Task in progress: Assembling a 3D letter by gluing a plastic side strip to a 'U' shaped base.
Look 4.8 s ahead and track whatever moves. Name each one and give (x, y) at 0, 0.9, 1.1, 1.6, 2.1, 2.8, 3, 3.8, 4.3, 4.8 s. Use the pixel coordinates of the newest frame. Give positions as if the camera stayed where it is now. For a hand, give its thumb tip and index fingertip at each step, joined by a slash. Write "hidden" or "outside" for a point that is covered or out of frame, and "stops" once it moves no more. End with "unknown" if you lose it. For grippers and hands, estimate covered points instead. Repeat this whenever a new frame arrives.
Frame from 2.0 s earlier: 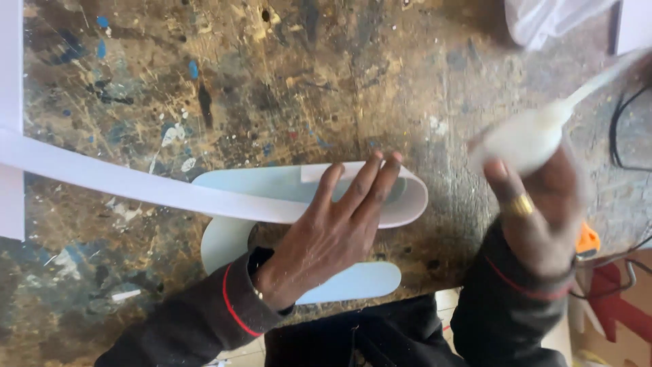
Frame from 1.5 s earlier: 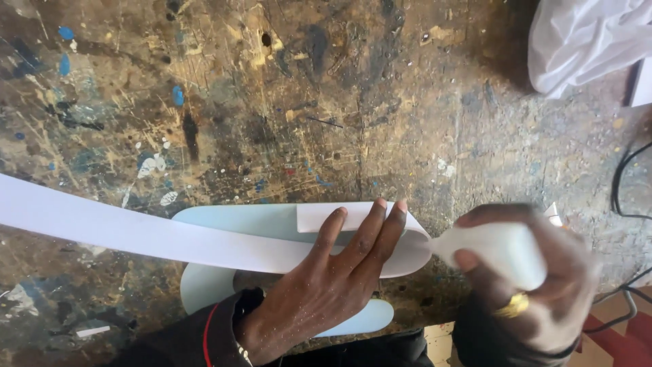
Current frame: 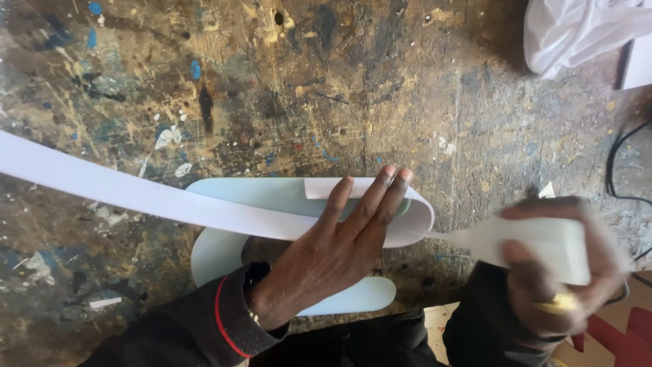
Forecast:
white glue bottle: (530, 245) (508, 139) (508, 139) (508, 139) (508, 139) (508, 139) (508, 139) (508, 139) (516, 186) (366, 227)
long curved white plastic strip: (219, 213) (214, 215) (213, 213) (200, 215) (189, 234) stops
left hand: (384, 225)/(394, 189) (368, 213)/(368, 203) (369, 216)/(384, 196) (313, 223)/(306, 222) (292, 219)/(280, 233) (295, 218)/(289, 213) (290, 214)/(284, 217) (288, 218)/(275, 240) (291, 221)/(277, 234) (300, 230)/(285, 238)
right hand: (511, 230)/(513, 223) (399, 257)/(413, 249) (392, 241)/(402, 255) (392, 239)/(405, 248) (388, 239)/(405, 247) (393, 237)/(405, 241) (387, 240)/(404, 239) (475, 161)/(533, 157) (522, 195)/(516, 160) (347, 238)/(357, 204)

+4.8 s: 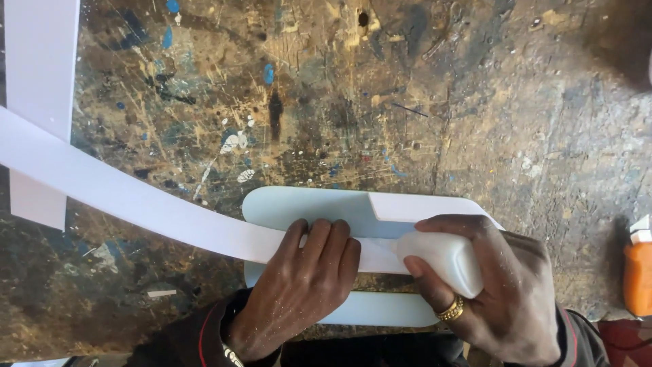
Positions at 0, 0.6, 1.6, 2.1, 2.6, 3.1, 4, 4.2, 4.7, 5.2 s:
white glue bottle: (440, 260) (449, 253) (469, 263) (421, 256) (503, 255) (640, 175) (624, 260) stops
light blue letter base: (275, 209) (275, 209) (275, 209) (275, 209) (275, 209) (275, 209) (280, 205) (293, 191) (295, 192) (297, 197)
long curved white plastic strip: (244, 241) (241, 241) (246, 242) (247, 241) (244, 243) (241, 243) (250, 233) (268, 218) (276, 217) (280, 218)
left hand: (354, 245)/(338, 251) (352, 241)/(336, 255) (354, 244)/(338, 255) (352, 240)/(336, 256) (348, 241)/(332, 257) (350, 240)/(335, 248) (342, 213)/(352, 223) (354, 202)/(369, 208) (346, 207)/(372, 225) (353, 206)/(373, 214)
right hand: (416, 268)/(428, 231) (421, 257)/(435, 223) (436, 260)/(436, 239) (395, 261)/(404, 223) (479, 250)/(493, 220) (593, 177)/outside (454, 264)/(478, 269) (458, 248)/(474, 250) (445, 235)/(446, 245) (459, 245)/(459, 266)

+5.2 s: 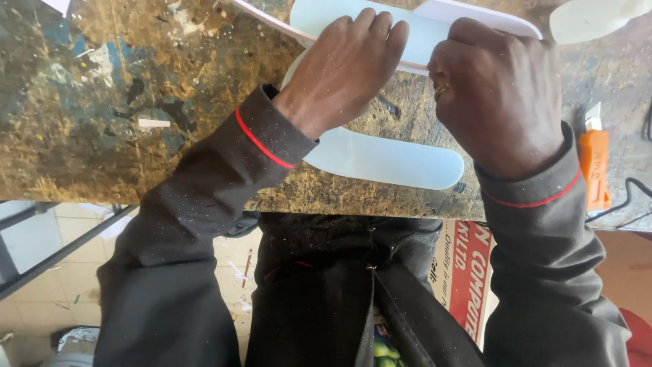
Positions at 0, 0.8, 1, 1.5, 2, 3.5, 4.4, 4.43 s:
white glue bottle: (589, 18) (589, 18) (589, 18) (589, 18) (589, 18) (594, 1) outside outside
light blue letter base: (316, 18) (376, 37) (377, 39) (374, 40) (379, 42) (351, 28) stops
long curved white plastic strip: (297, 35) (257, 27) (257, 33) (255, 41) (256, 35) (247, 26) (251, 34) (250, 35)
left hand: (365, 42)/(384, 46) (360, 58)/(354, 29) (361, 59)/(355, 30) (361, 62)/(347, 39) (366, 57)/(353, 36) (359, 57)/(344, 45) (351, 50)/(341, 63) (351, 51)/(341, 64)
right hand: (458, 68)/(456, 86) (466, 81)/(468, 95) (467, 80)/(470, 95) (466, 81)/(466, 94) (464, 71)/(466, 96) (569, 17)/(592, 10) outside outside

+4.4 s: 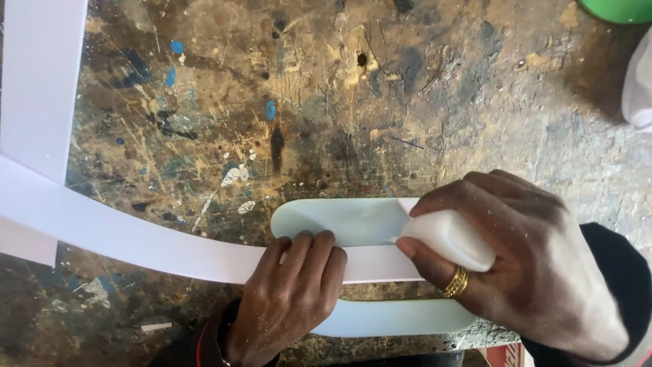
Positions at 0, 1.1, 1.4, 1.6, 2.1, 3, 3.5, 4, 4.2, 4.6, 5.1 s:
white glue bottle: (450, 239) (411, 260) (413, 260) (455, 258) (579, 131) (557, 130) stops
light blue letter base: (326, 218) (326, 218) (326, 218) (326, 218) (326, 218) (377, 236) (406, 272) (404, 294) (396, 304) (267, 260) (267, 260)
long curved white plastic strip: (229, 263) (224, 264) (225, 262) (228, 264) (215, 258) (242, 216) (282, 185) (308, 173) (324, 172) (338, 175) (343, 170)
left hand: (336, 247)/(327, 260) (340, 250)/(330, 259) (343, 250)/(331, 254) (340, 248)/(328, 258) (344, 244)/(324, 246) (351, 235)/(340, 231) (374, 220)/(372, 225) (391, 211)/(377, 217) (395, 206)/(382, 209) (394, 213)/(385, 207) (390, 218)/(385, 207)
right hand: (404, 246)/(418, 213) (371, 263)/(387, 234) (372, 265)/(388, 236) (411, 258)/(429, 237) (557, 184)/(638, 150) (500, 318)/(489, 283) (466, 357)/(459, 335) (440, 334)/(481, 310) (410, 293)/(441, 279) (401, 270)/(418, 270) (407, 269)/(423, 258)

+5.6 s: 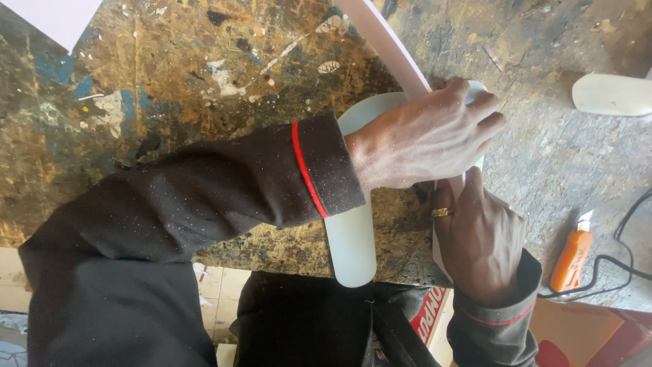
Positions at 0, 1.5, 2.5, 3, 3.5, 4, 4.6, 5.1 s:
light blue letter base: (379, 105) (379, 105) (379, 105) (379, 105) (379, 105) (379, 105) (456, 133) (455, 133)
long curved white plastic strip: (416, 84) (385, 95) (301, 139) (300, 149) (301, 153) (307, 153) (307, 155) (303, 144)
left hand: (448, 139)/(452, 123) (423, 127)/(439, 108) (394, 120)/(392, 147) (403, 125)/(394, 152) (404, 127)/(394, 150) (401, 125)/(392, 157) (402, 130)/(390, 149) (411, 137)/(398, 142)
right hand: (446, 194)/(464, 179) (445, 179)/(454, 169) (440, 180)/(456, 181) (443, 185)/(454, 180) (438, 179)/(455, 179) (449, 195)/(455, 185) (501, 224)/(528, 187) (496, 229)/(490, 205)

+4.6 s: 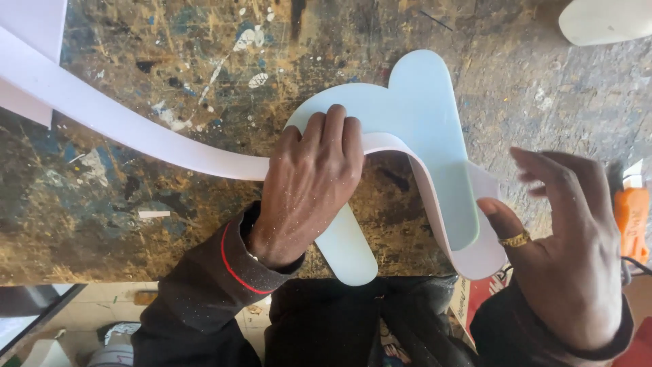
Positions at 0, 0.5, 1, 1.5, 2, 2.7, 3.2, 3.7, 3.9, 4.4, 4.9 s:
white glue bottle: (605, 20) (605, 20) (605, 20) (605, 20) (605, 20) (605, 20) (498, 85) (478, 105) (470, 111) (463, 110) (503, 101)
light blue letter base: (392, 114) (394, 108) (400, 107) (393, 104) (392, 105) (393, 114) (377, 119) stops
long curved white plastic strip: (250, 168) (245, 159) (258, 159) (262, 157) (260, 156) (234, 161) (237, 156) (242, 152) stops
left hand: (347, 121)/(337, 144) (363, 126)/(345, 135) (360, 113)/(349, 144) (362, 115)/(346, 145) (362, 114)/(347, 142) (361, 139)/(347, 145) (362, 143)/(346, 147) (357, 139)/(348, 150) (358, 136)/(347, 153) stops
right hand: (481, 203)/(510, 154) (490, 206)/(485, 179) (420, 165)/(422, 135) (421, 166)/(409, 132) (423, 179)/(421, 132) (610, 62)/outside (487, 93)/(485, 61) (453, 113)/(446, 97) (448, 121)/(438, 104) (442, 122)/(430, 107) (478, 111)/(465, 94)

